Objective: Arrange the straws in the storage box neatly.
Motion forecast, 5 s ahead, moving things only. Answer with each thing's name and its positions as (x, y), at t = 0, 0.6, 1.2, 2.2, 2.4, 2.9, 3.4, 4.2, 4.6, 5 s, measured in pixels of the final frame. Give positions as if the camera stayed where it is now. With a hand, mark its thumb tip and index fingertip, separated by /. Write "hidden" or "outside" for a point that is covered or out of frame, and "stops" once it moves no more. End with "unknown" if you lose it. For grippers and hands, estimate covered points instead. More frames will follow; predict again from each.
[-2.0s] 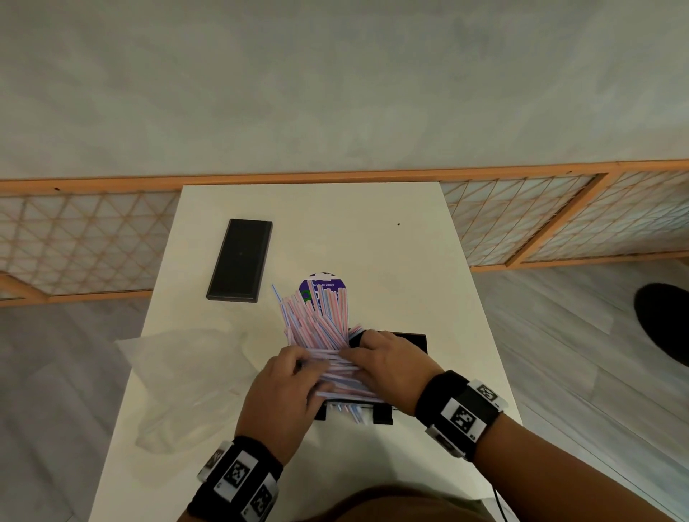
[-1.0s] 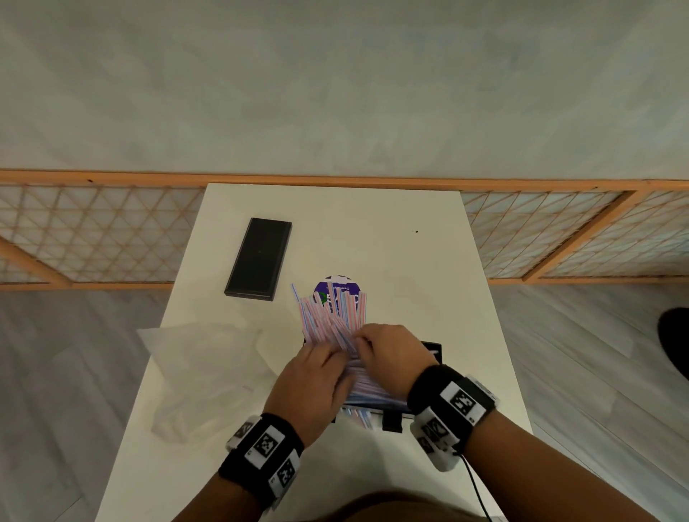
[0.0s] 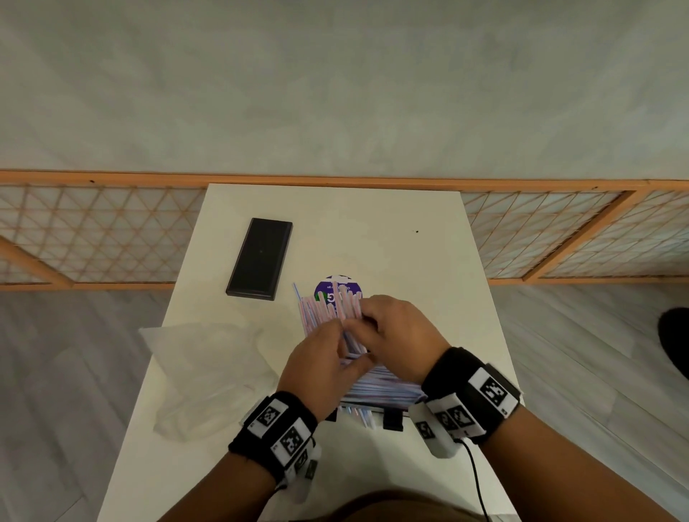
pile of pink and blue striped straws: (353, 355) (352, 360) (355, 365) (366, 368) (365, 367) (367, 366) (377, 368) (374, 372) (376, 370) (364, 367)
left hand: (376, 356)/(356, 345) (349, 301)/(357, 310) (335, 352)/(328, 353) (367, 384)/(366, 363) (360, 380)/(364, 371) (354, 375)/(358, 372) (377, 368)/(358, 340) (356, 343)/(346, 311) (350, 357)/(348, 349) (349, 351)/(344, 340)
right hand: (349, 318)/(370, 334) (352, 332)/(349, 324) (377, 356)/(385, 351) (391, 353)/(395, 356) (376, 341)/(376, 321) (382, 334)/(386, 334) (399, 331)/(402, 329) (464, 318)/(469, 317) (423, 353)/(434, 352) (377, 328)/(376, 336)

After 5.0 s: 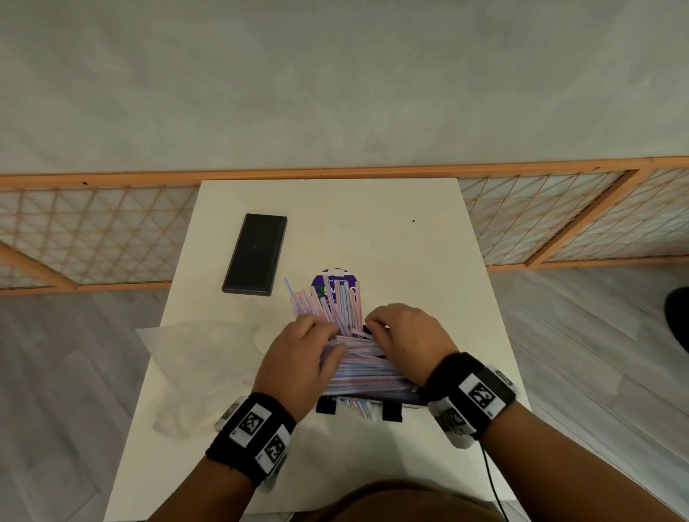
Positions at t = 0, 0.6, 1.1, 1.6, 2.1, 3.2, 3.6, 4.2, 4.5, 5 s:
pile of pink and blue striped straws: (358, 361) (348, 355) (345, 352) (369, 360) (341, 354) (363, 360) (363, 360) (339, 356) (328, 355) (330, 357)
single striped straw: hidden hidden (360, 424) hidden hidden (365, 492) (361, 463) hidden hidden hidden
left hand: (342, 346)/(337, 334) (350, 359)/(346, 358) (350, 353)/(343, 356) (351, 346)/(343, 344) (283, 333)/(292, 323) (306, 355)/(301, 353) (288, 345)/(291, 345) (314, 342)/(301, 322) (315, 338)/(310, 319) (314, 334)/(309, 335)
right hand: (370, 321)/(370, 329) (346, 334)/(371, 344) (344, 330)/(360, 340) (371, 279)/(394, 292) (357, 350)/(359, 347) (395, 496)/(391, 466) (398, 464)/(393, 451) (364, 355)/(355, 332) (342, 362)/(324, 342) (347, 359)/(327, 340)

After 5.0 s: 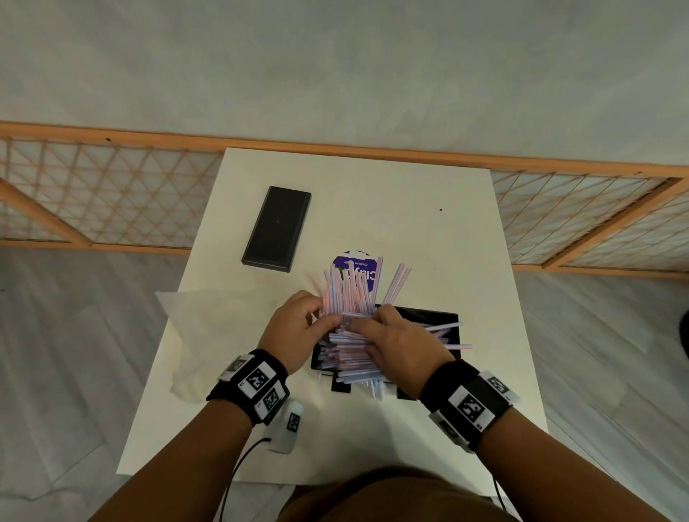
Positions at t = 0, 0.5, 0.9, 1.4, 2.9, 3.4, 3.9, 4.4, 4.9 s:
pile of pink and blue striped straws: (351, 339) (353, 336) (355, 339) (369, 351) (391, 343) (394, 341) (398, 338) (386, 340) (381, 338)
left hand: (337, 314)/(331, 315) (347, 309)/(333, 314) (324, 291)/(320, 299) (357, 258)/(363, 261) (352, 313)/(325, 283) (392, 376)/(387, 365) (382, 356)/(369, 355) (328, 293)/(306, 267) (345, 296)/(344, 265)
right hand: (370, 344)/(350, 322) (369, 343)/(346, 319) (366, 346)/(364, 333) (357, 304)/(364, 270) (447, 323)/(443, 323) (445, 328)/(450, 303) (477, 307)/(479, 316) (454, 323)/(459, 336) (429, 315)/(451, 321)

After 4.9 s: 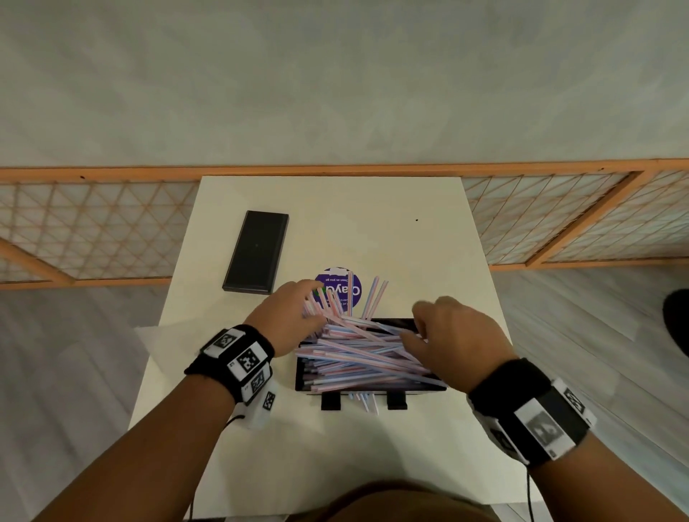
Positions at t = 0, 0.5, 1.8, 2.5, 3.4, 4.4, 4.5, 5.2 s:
pile of pink and blue striped straws: (361, 355) (350, 357) (353, 357) (360, 361) (343, 354) stops
left hand: (323, 316)/(321, 285) (329, 318)/(329, 303) (328, 304)/(327, 292) (305, 303)/(310, 297) (320, 320)/(325, 318) (317, 327)/(320, 320) (310, 320)/(313, 316) (288, 287)/(282, 292)
right hand: (404, 329)/(425, 333) (353, 326)/(370, 330) (346, 274)/(348, 283) (349, 275)/(358, 274) (341, 351)/(334, 319) (352, 338)/(346, 322) (355, 339)/(350, 323) (355, 348)/(345, 318)

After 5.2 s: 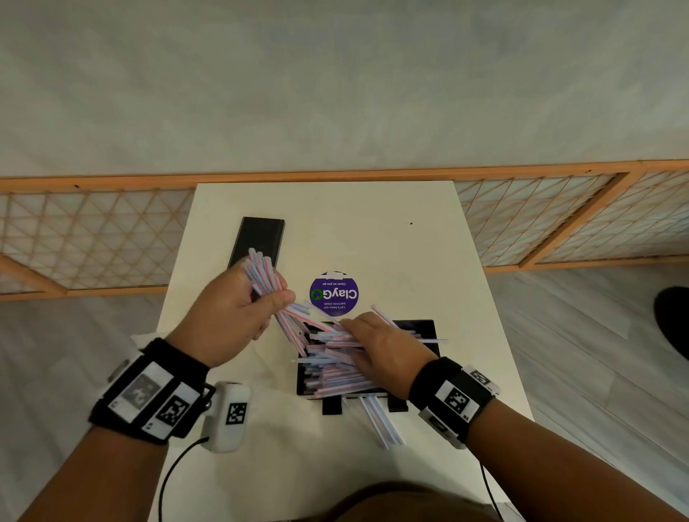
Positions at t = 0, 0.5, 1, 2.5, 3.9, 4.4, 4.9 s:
pile of pink and blue striped straws: (342, 361) (347, 364) (354, 357) (347, 357) (370, 349) (361, 346) (351, 345)
small bunch of striped straws: (381, 422) (381, 422) (381, 422) (381, 422) (393, 423) (365, 338) (342, 314)
left hand: (287, 290)/(281, 295) (238, 237)/(230, 243) (343, 307)/(334, 309) (303, 324)/(301, 324) (334, 389)/(333, 383) (348, 426)/(345, 437) (356, 397)/(351, 411)
right hand: (354, 350)/(343, 321) (347, 334)/(356, 263) (375, 343)/(376, 330) (363, 337)/(361, 336) (433, 460)/(435, 460) (419, 367)/(427, 368) (384, 350)/(383, 340)

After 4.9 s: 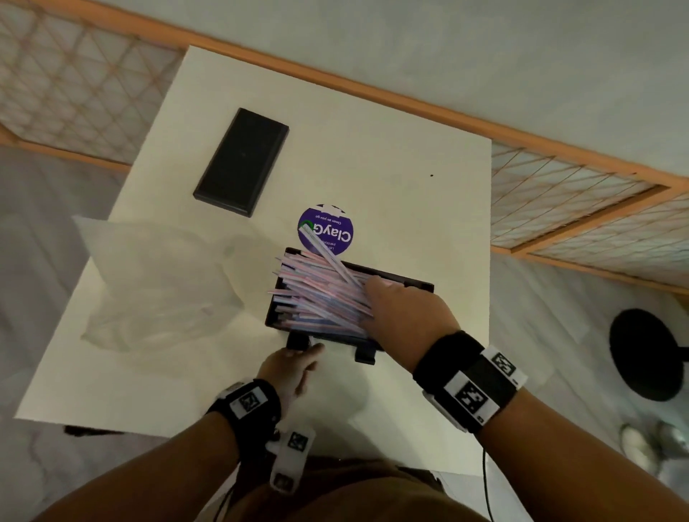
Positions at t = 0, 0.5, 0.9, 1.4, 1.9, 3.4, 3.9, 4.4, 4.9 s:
pile of pink and blue striped straws: (334, 296) (336, 296) (339, 296) (359, 304) (353, 304) (351, 288) stops
single striped straw: (311, 359) (309, 370) (309, 428) hidden hidden hidden hidden hidden hidden
left hand: (323, 346)/(313, 358) (307, 404)/(298, 413) (257, 453)/(245, 463) (306, 301)/(305, 306) (319, 290)/(313, 276) (343, 333)/(332, 326) (344, 334)/(338, 310) (344, 332)/(339, 302) (348, 327)/(333, 305)
right hand: (368, 311)/(372, 300) (372, 310)/(369, 291) (378, 319)/(369, 299) (417, 300)/(410, 283) (383, 328)/(390, 318) (338, 347)/(337, 313) (332, 358)/(331, 311) (329, 363)/(321, 317) (356, 333)/(351, 304)

